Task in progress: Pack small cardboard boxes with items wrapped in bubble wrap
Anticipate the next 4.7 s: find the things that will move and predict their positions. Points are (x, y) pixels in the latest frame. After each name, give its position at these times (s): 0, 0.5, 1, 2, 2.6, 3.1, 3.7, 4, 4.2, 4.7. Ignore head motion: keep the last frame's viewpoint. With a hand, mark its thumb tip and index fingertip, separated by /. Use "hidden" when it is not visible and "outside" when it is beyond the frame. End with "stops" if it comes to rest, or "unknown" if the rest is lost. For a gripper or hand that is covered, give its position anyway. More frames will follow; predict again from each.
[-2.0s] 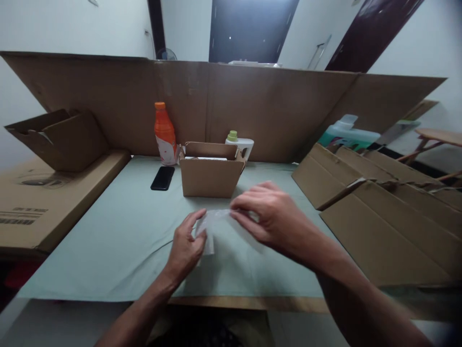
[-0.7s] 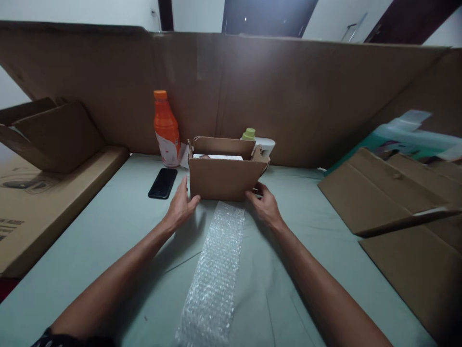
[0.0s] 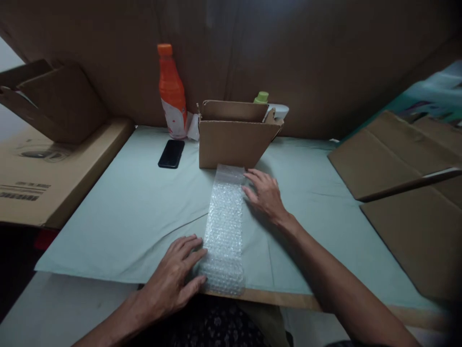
small cardboard box with white carton inside: (235, 137) (235, 137) (235, 137) (235, 137) (235, 137) (235, 137) (235, 137) (240, 140) (239, 142) (240, 193)
bubble wrap strip: (224, 229) (226, 235) (229, 223) (226, 222) (224, 239) (218, 224) (242, 254) (265, 246) (279, 243) (373, 195)
left hand: (202, 275)/(210, 253) (188, 299)/(218, 273) (210, 250)/(212, 226) (213, 253)/(219, 234) (215, 256)/(223, 235) (203, 236)/(194, 214) (231, 250)/(234, 212) (225, 143)/(231, 118) (220, 140)/(224, 142) (212, 212)/(228, 211)
right hand: (243, 188)/(239, 177) (261, 274)/(235, 263) (255, 259)/(254, 239) (242, 256)/(232, 248) (238, 254)/(231, 241) (230, 240)/(222, 230) (246, 248)/(238, 238) (272, 237)/(268, 235) (289, 237)/(285, 234) (402, 184)/(404, 162)

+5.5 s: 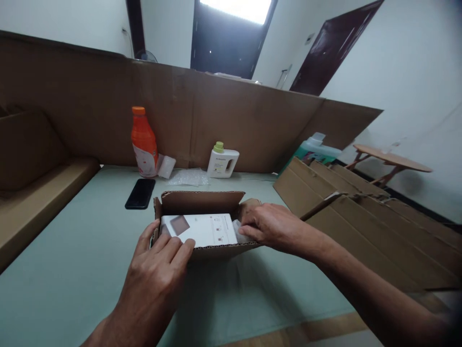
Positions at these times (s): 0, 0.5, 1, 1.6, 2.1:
small cardboard box with white carton inside: (204, 229) (198, 231) (182, 246) (283, 198) (288, 195)
left hand: (181, 250)/(194, 245) (169, 256)/(152, 230) unknown
right hand: (245, 224)/(251, 235) (242, 255)/(241, 226) (235, 267)/(231, 241) (287, 237)/(297, 222) (291, 236)/(294, 220)

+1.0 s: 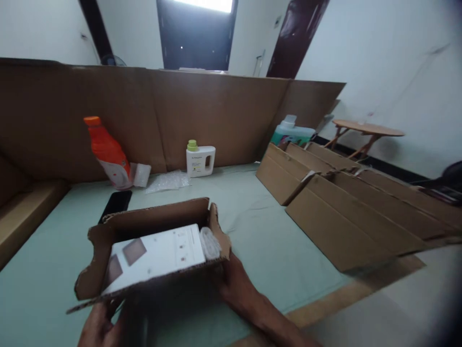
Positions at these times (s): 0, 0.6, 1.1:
small cardboard box with white carton inside: (155, 258) (264, 188) (269, 184)
right hand: (211, 270)/(206, 243) (270, 227)/(279, 210) (274, 225)/(276, 208)

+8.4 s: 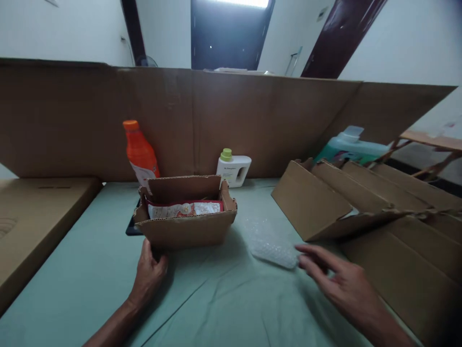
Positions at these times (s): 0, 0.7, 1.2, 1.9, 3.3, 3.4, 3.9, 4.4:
small cardboard box with red and white pouch inside: (186, 214) (197, 203) (194, 206) stops
bubble wrap strip: hidden hidden (262, 259) outside (208, 341) (208, 340) (208, 319) (203, 322)
left hand: (166, 249)/(160, 235) (171, 235)/(163, 213) (177, 330)/(183, 294) outside outside outside outside/(185, 309) outside/(195, 325)

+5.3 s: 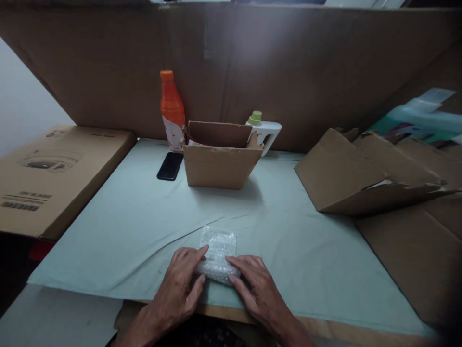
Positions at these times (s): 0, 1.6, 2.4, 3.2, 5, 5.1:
small cardboard box with red and white pouch inside: (220, 159) (222, 163) (212, 192) (146, 201) (367, 232) (367, 232)
bubble wrap strip: (217, 256) hidden (208, 198) (158, 204) hidden hidden
left hand: (202, 270)/(211, 245) (199, 166)/(205, 169) (180, 209)/(192, 195) (152, 223)/(142, 215) (250, 311)/(267, 290) (241, 287)/(251, 261)

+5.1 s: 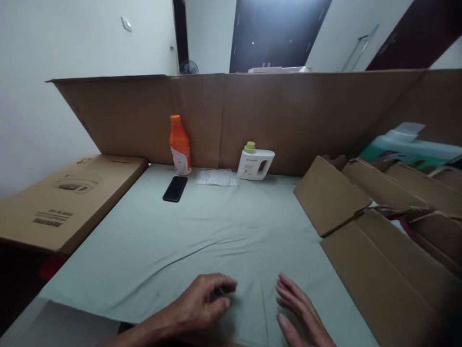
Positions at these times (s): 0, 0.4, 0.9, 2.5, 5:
left hand: (232, 313)/(243, 287) (211, 276)/(219, 280) (182, 192)/(174, 180) (199, 230)/(201, 209) (268, 261)/(263, 258)
right hand: (268, 306)/(262, 283) (238, 255)/(219, 244) (219, 243)/(217, 237) outside (360, 213)/(364, 216)

